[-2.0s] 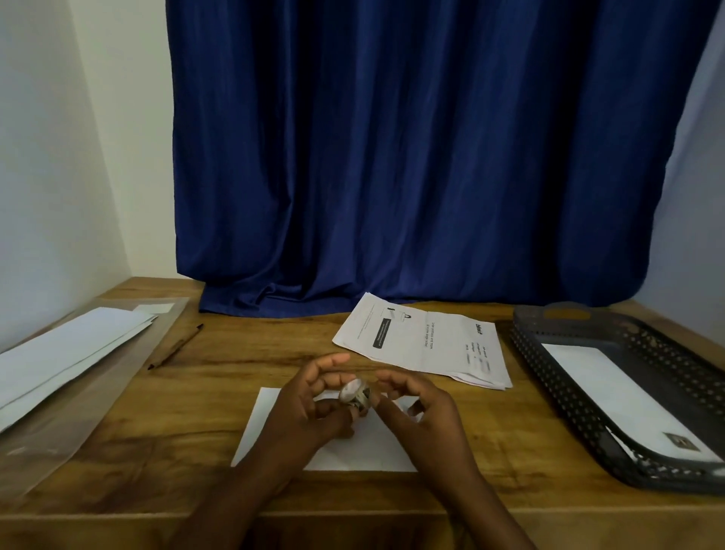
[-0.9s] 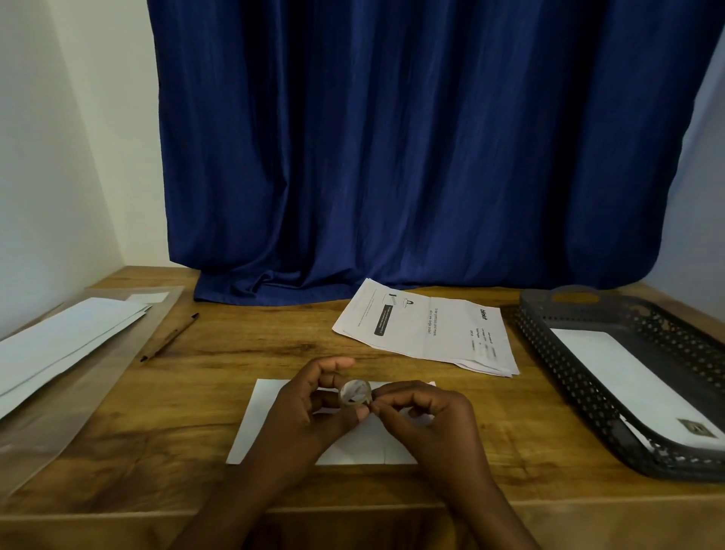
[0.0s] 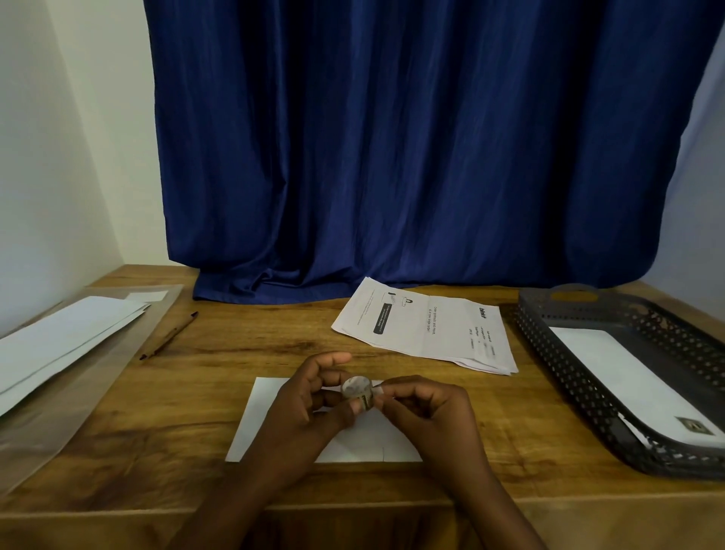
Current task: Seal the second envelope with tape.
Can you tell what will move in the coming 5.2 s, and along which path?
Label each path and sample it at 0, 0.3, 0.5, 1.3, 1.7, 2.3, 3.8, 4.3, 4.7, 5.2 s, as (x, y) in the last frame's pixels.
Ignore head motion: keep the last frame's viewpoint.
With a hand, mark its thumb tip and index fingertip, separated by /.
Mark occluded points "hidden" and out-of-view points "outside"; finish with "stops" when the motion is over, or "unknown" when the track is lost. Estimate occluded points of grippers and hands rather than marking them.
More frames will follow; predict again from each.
small patterned tape roll: (357, 391) (355, 393) (353, 395) (333, 382) (213, 377) (200, 391) stops
small piece of patterned tape: hidden (376, 400) (373, 401) (396, 380) (391, 380) (452, 357) (409, 396) stops
white envelope: (340, 428) (340, 428) (340, 428) (340, 428) (340, 428) (340, 428) (328, 419) (334, 419) stops
left hand: (358, 408)/(347, 360) (369, 421)/(348, 361) (370, 416)/(345, 359) (344, 393)/(327, 349) (235, 377)/(211, 340) (404, 421)/(392, 372) (408, 431)/(401, 382) (407, 429)/(399, 390) stops
right hand: (377, 402)/(375, 390) (377, 407)/(372, 399) (376, 409)/(369, 401) (396, 380)/(394, 381) (393, 381)/(390, 381) (453, 359)/(449, 359) (414, 432)/(402, 409) (409, 406)/(396, 374) (417, 416)/(409, 380) (416, 423)/(406, 383)

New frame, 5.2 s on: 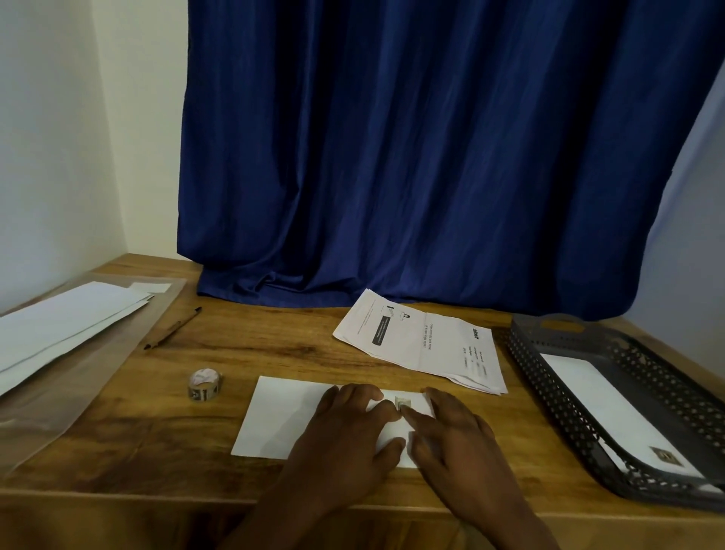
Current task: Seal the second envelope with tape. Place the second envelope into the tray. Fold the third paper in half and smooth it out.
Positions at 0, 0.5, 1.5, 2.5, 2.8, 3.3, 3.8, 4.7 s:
small piece of patterned tape: (403, 405) (402, 405) (568, 373) (669, 457) stops
white envelope: (338, 422) (341, 423) (484, 354) (619, 413) stops
printed paper sheet: (421, 340) (421, 340) (421, 340) (421, 340) (421, 340) (427, 337) (436, 342) (377, 451)
left hand: (404, 439)/(398, 402) (412, 444)/(380, 355) (415, 441)/(396, 358) (412, 451)/(404, 398) (414, 453)/(403, 398) (412, 454)/(401, 398) (411, 443)/(402, 384) (354, 416)/(358, 375)
right hand: (411, 433)/(404, 393) (399, 385)/(387, 374) (511, 328)/(513, 338) (645, 390)/(665, 389) (533, 316)/(533, 307) (419, 361)/(424, 356) (432, 363)/(433, 361) (364, 395)/(368, 364)

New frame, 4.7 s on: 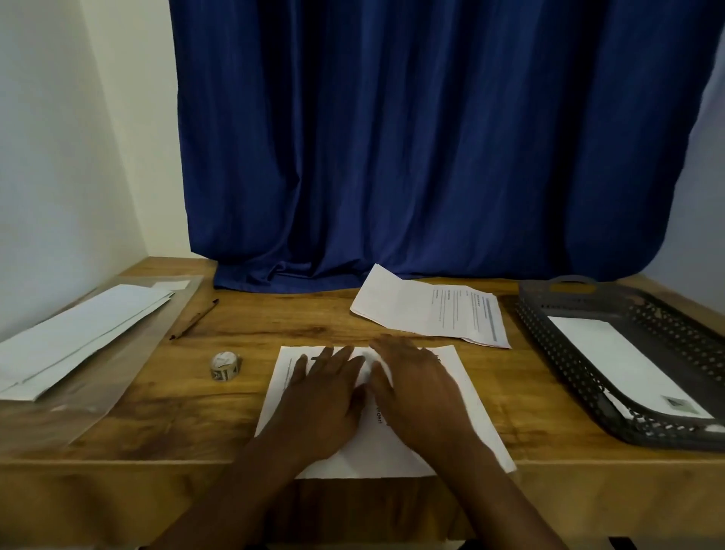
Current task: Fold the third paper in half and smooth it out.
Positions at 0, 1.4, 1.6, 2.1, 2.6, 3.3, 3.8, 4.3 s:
printed paper sheet: (379, 411) (371, 408) (365, 407) (368, 392) (364, 389) (358, 421) (381, 370) (394, 376)
left hand: (364, 386)/(365, 349) (343, 378)/(335, 345) (323, 377)/(314, 344) (364, 409)/(366, 364) (318, 413)/(316, 362) (305, 452)/(310, 445) (308, 366)/(298, 332) (358, 401)/(357, 342)
right hand: (369, 364)/(372, 336) (383, 375)/(396, 346) (420, 369)/(434, 345) (370, 403)/(371, 367) (435, 398)/(445, 365) (336, 531)/(327, 459) (414, 376)/(424, 354) (426, 358)/(450, 321)

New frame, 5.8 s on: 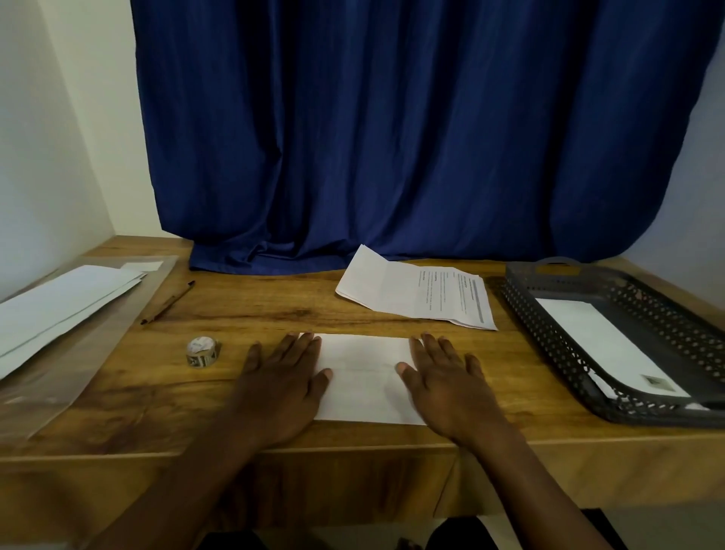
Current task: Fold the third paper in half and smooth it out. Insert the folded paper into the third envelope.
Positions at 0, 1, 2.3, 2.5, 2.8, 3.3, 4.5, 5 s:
printed paper sheet: (362, 378) (374, 378) (362, 381) (362, 382) (360, 387) (384, 413) (357, 370) (356, 371)
left hand: (328, 369)/(318, 331) (317, 352)/(312, 320) (326, 393)/(324, 344) (322, 392)/(320, 344) (319, 392)/(317, 343) (303, 367)/(308, 338) (68, 313)/(50, 297) (21, 311)/(10, 322)
right hand: (402, 363)/(415, 333) (418, 370)/(431, 321) (396, 388)/(407, 344) (391, 386)/(411, 339) (340, 440)/(354, 359) (410, 409)/(384, 402) (345, 337)/(350, 334) (344, 339)/(350, 334)

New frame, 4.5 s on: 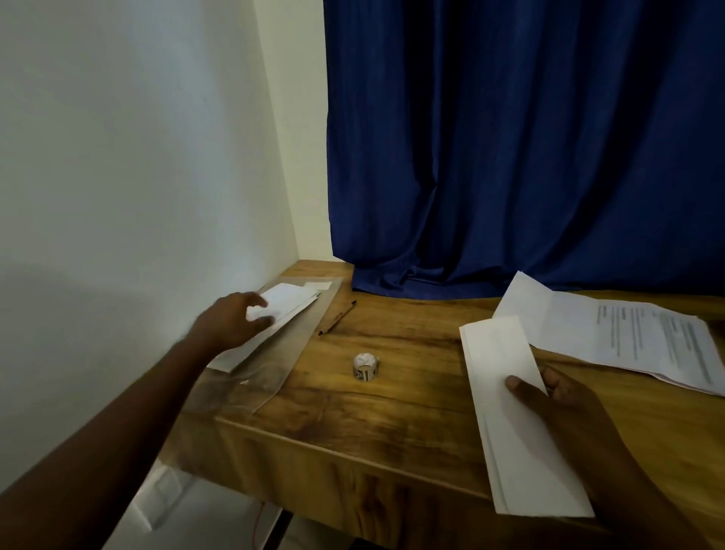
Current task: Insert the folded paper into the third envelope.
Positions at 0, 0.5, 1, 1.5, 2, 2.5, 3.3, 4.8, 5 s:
printed paper sheet: (521, 415) (519, 416) (521, 421) (583, 478) (687, 510) (678, 506) (679, 501) (678, 430) (657, 410)
white envelope: (263, 318) (258, 319) (247, 210) (481, 329) (553, 394) (539, 382) (539, 378) (511, 356) (500, 353)
left hand: (274, 321)/(264, 307) (248, 316)/(241, 323) (201, 210)/(209, 218) (460, 356)/(459, 345) (650, 519)/(666, 384) (626, 495)/(649, 367) (624, 479)/(653, 365) (616, 447)/(623, 333) (615, 434)/(612, 323)
right hand: (507, 375)/(512, 372) (505, 377)/(511, 373) (506, 379)/(530, 339) (581, 393)/(564, 388) (645, 414)/(638, 415) (651, 434)/(640, 437) (630, 418)/(642, 427) (669, 392)/outside outside

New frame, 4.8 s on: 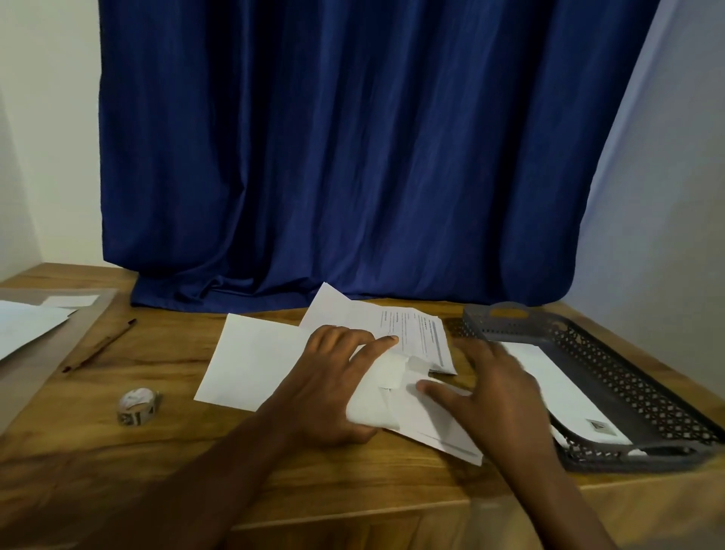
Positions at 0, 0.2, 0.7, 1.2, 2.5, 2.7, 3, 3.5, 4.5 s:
printed paper sheet: (421, 408) (411, 395) (413, 387) (403, 399) hidden hidden hidden hidden hidden
white envelope: (304, 370) (294, 368) (300, 370) (306, 372) (297, 401) (296, 401) (296, 400) (308, 411) (321, 430)
left hand: (385, 432)/(391, 337) (385, 421)/(384, 329) (386, 428)/(389, 336) (387, 427)/(391, 338) (373, 417)/(390, 387) (373, 417)/(389, 388) (375, 418)/(389, 388) (369, 418)/(372, 376) (228, 399)/(195, 333)
right hand: (417, 380)/(454, 336) (468, 399)/(489, 382) (418, 392)/(419, 414) (394, 396)/(391, 405) (403, 427)/(385, 400) (397, 456)/(377, 420) (391, 466)/(379, 429) (379, 528)/(375, 435) (399, 399)/(412, 372)

